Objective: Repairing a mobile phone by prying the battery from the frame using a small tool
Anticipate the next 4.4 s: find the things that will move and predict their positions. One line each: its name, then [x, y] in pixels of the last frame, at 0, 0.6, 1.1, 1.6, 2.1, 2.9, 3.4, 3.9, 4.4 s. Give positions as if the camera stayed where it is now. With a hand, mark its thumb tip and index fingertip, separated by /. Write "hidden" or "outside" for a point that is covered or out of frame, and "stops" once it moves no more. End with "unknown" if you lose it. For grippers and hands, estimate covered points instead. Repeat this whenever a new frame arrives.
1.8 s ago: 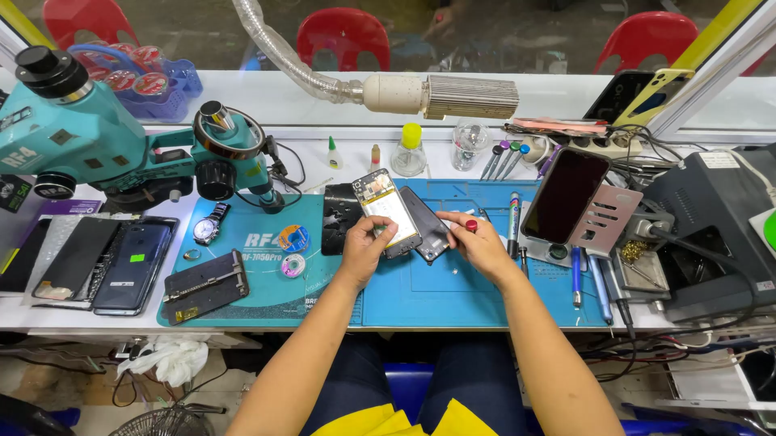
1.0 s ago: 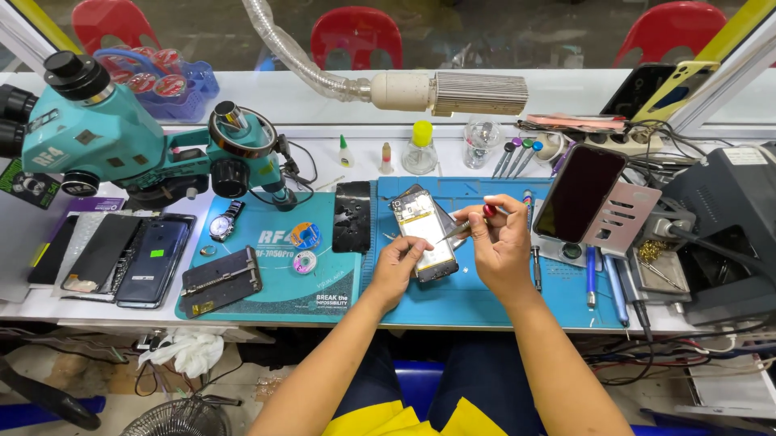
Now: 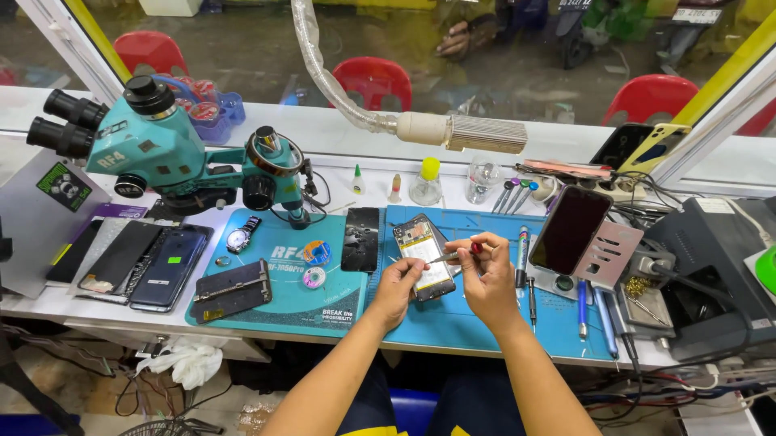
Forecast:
small silver screwdriver with red cap: [453, 254] [454, 257] [471, 234] hidden hidden [474, 250] [461, 232] [455, 252] [456, 249]
left hand: [426, 259]/[433, 266] [423, 260]/[431, 266] [426, 263]/[433, 271] [429, 276]/[432, 282] [427, 272]/[430, 280] [436, 256]/[445, 267] [435, 272]/[442, 282] [437, 269]/[444, 280] [428, 270]/[434, 277]
right hand: [464, 250]/[473, 243] [465, 254]/[475, 246] [480, 216]/[477, 208] [473, 172]/[470, 165] [462, 154]/[462, 149] [482, 237]/[490, 238] [464, 206]/[456, 198] [470, 229]/[465, 223] [467, 230]/[466, 229]

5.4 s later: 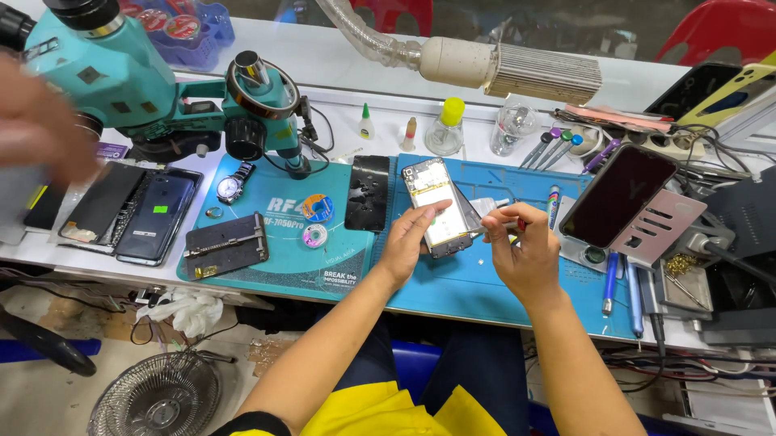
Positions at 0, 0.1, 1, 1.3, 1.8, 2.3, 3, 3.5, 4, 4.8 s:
opened phone with exposed white battery: [435, 206] [434, 203] [434, 197] [429, 199] [424, 196] [425, 194] [425, 196] [374, 220] [392, 221] [445, 209]
small silver screwdriver with red cap: [491, 226] [491, 227] [487, 230] [479, 228] [476, 220] [477, 217] [468, 220] [489, 217] [478, 211] [512, 218]
left hand: [433, 210]/[447, 202] [431, 208]/[446, 198] [430, 202]/[444, 191] [440, 217]/[440, 188] [438, 216]/[439, 186] [435, 214]/[440, 191] [435, 215]/[441, 195] [385, 238]/[387, 214] [404, 234]/[406, 216] [447, 215]/[455, 219]
right hand: [489, 219]/[503, 214] [485, 220]/[500, 214] [484, 223]/[497, 216] [487, 224]/[484, 192] [482, 214]/[482, 198] [487, 216]/[487, 186] [473, 216]/[475, 196] [498, 209]/[510, 209] [487, 204]/[497, 201] [530, 212]/[548, 213]

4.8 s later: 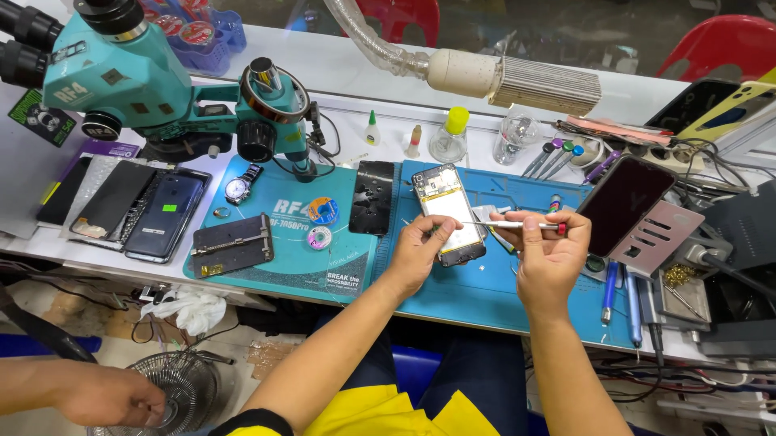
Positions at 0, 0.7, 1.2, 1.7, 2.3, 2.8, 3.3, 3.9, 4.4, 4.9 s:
opened phone with exposed white battery: [449, 214] [443, 216] [442, 217] [449, 235] [418, 221] [423, 209] [426, 207] [424, 220] stops
small silver screwdriver with red cap: [514, 224] [499, 225] [500, 228] [565, 247] [463, 258] [473, 264] [466, 257] [447, 259] stops
left hand: [451, 220]/[458, 224] [450, 228]/[452, 234] [456, 234]/[458, 231] [446, 247]/[408, 209] [389, 228]/[418, 208] [388, 214]/[435, 198] [391, 218]/[447, 205] [397, 228]/[449, 224] [382, 219]/[446, 215] [392, 220]/[423, 202]
right hand: [532, 218]/[550, 219] [512, 218]/[524, 208] [501, 221]/[523, 203] [574, 244]/[611, 233] [463, 252]/[483, 234] [465, 260]/[482, 243] [463, 257]/[481, 241] [454, 262]/[460, 230] [442, 253]/[449, 238] [435, 250]/[438, 234]

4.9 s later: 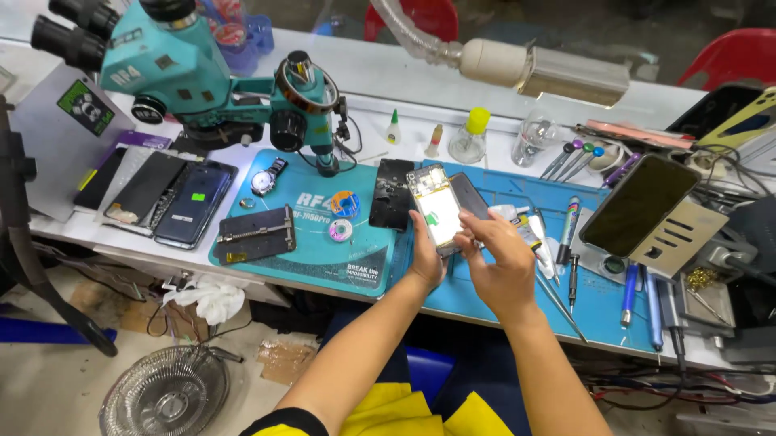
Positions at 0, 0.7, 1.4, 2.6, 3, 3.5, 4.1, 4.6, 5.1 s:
opened phone with exposed white battery: [439, 210] [441, 213] [412, 218] [427, 211] [431, 210] [466, 215] stops
small silver screwdriver with red cap: [467, 242] [492, 234] [511, 232] [498, 217] [508, 214] [542, 224] stops
left hand: [412, 211]/[442, 196] [419, 210]/[446, 196] [423, 212]/[411, 197] [426, 211]/[403, 186] [430, 206]/[411, 178] [482, 222]/[486, 220] [472, 214]/[481, 224] stops
right hand: [457, 235]/[461, 217] [488, 233]/[508, 203] [514, 225]/[528, 225] [498, 213]/[511, 207] [509, 211]/[522, 206] [543, 220]/[566, 219] [534, 217]/[557, 217] stops

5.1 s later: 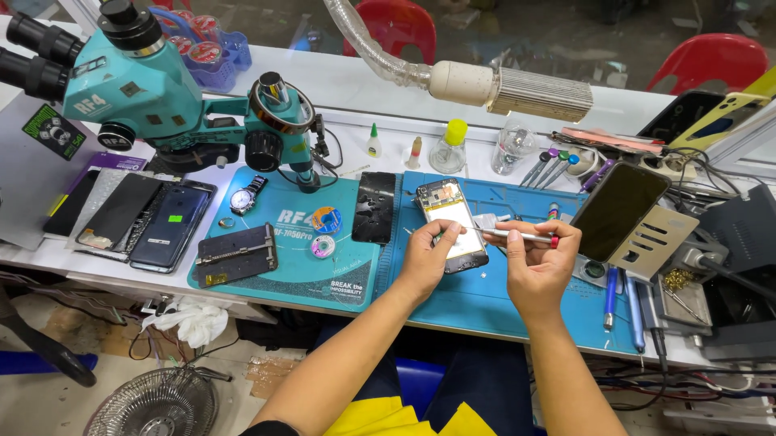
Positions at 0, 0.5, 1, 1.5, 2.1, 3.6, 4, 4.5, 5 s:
opened phone with exposed white battery: [451, 225] [451, 225] [454, 226] [445, 228] [434, 235] [424, 230] [426, 232] [452, 242] [476, 234]
small silver screwdriver with red cap: [515, 235] [521, 232] [515, 233] [507, 246] [495, 247] [487, 240] [501, 229] [482, 249] [505, 246]
left hand: [457, 224]/[464, 233] [458, 226]/[463, 234] [462, 229]/[466, 237] [458, 231]/[471, 226] [441, 262]/[452, 232] [437, 259]/[444, 222] [436, 260]/[441, 224] [421, 246]/[420, 198] [213, 213]/[232, 201]
right hand: [515, 230]/[536, 229] [520, 224]/[543, 219] [515, 227]/[538, 217] [502, 242]/[534, 223] [493, 249]/[517, 233] [483, 232]/[491, 215] [497, 233]/[503, 202] [461, 245]/[469, 217] [486, 249]/[501, 219]

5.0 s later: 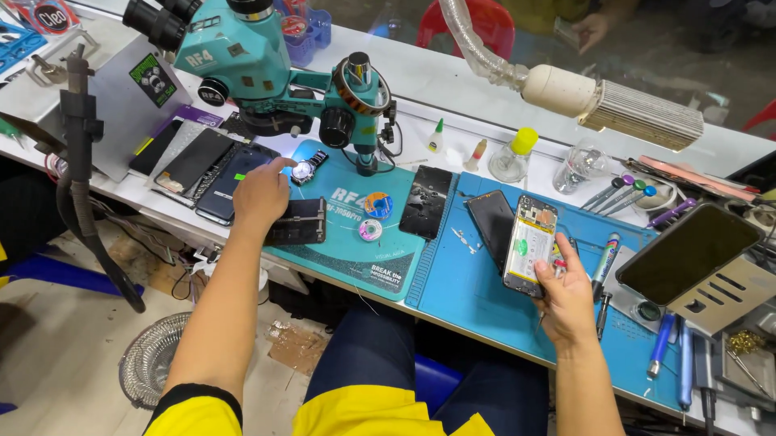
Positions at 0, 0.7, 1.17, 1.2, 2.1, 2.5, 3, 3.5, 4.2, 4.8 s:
opened phone with exposed white battery: [529, 245] [532, 245] [531, 244] [531, 245] [533, 245] [532, 246] [526, 245] [521, 243] [528, 243] [450, 208]
small silver screwdriver with red cap: [558, 263] [561, 263] [562, 265] [561, 266] [563, 265] [562, 265] [557, 265] [553, 261] [562, 261] [571, 275]
left hand: [278, 175]/[296, 167] [283, 175]/[301, 168] [280, 178]/[300, 175] [279, 178]/[299, 177] [283, 180]/[301, 172] [286, 177]/[306, 165] [441, 254]/[453, 223] [402, 200]/[352, 180] [381, 183]/[350, 167] [456, 223]/[448, 199]
right hand: [537, 262]/[559, 235] [539, 261]/[562, 233] [540, 263]/[561, 235] [540, 262]/[561, 235] [541, 261]/[563, 233] [539, 262]/[562, 235] [532, 259]/[561, 226] [530, 260]/[557, 225] [537, 260]/[567, 223] [603, 236]/[586, 221]

